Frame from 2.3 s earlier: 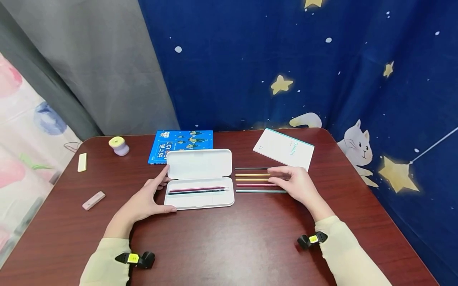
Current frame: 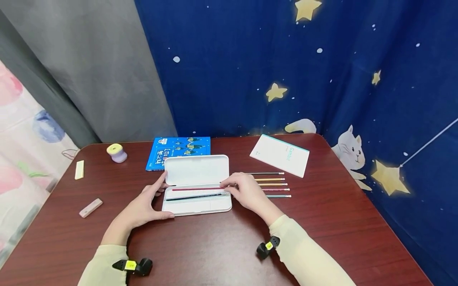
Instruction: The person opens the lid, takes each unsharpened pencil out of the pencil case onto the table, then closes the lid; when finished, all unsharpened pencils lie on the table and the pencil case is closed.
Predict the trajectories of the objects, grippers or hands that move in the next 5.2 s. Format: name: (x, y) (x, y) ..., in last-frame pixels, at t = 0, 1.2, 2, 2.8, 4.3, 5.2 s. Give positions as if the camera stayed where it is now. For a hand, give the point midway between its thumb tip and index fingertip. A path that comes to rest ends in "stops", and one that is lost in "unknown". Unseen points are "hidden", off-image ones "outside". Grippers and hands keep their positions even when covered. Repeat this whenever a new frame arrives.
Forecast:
red pencil: (200, 189) (261, 205) (263, 204) stops
right hand: (218, 187) (274, 204) (275, 204) (276, 204) (226, 192) (212, 193)

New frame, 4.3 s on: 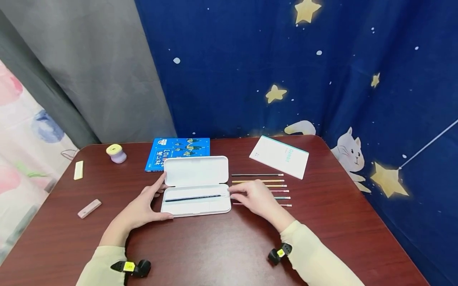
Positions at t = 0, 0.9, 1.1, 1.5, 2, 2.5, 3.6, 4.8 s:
dark blue pencil: (195, 198) (194, 198) (194, 198) (192, 193) (218, 185) (248, 188) (264, 211) (268, 214)
right hand: (225, 193) (211, 194) (211, 195) (211, 190) (235, 181) (263, 188) (279, 211) (215, 194)

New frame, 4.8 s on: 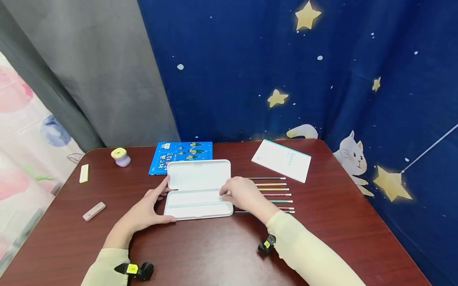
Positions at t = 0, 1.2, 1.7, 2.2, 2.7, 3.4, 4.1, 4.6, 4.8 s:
pale blue pencil: (197, 204) (195, 199) (211, 192) (243, 197) (263, 215) (262, 220) stops
right hand: (217, 197) (214, 194) (231, 191) (262, 196) (280, 216) (280, 221) (282, 220) (260, 200) (240, 185)

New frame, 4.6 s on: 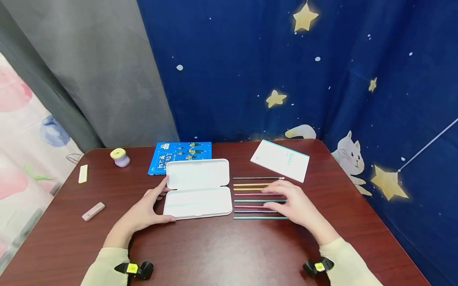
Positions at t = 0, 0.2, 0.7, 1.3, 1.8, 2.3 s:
right hand: (259, 199) (239, 184) (223, 177) (221, 193) (222, 214) (221, 219)

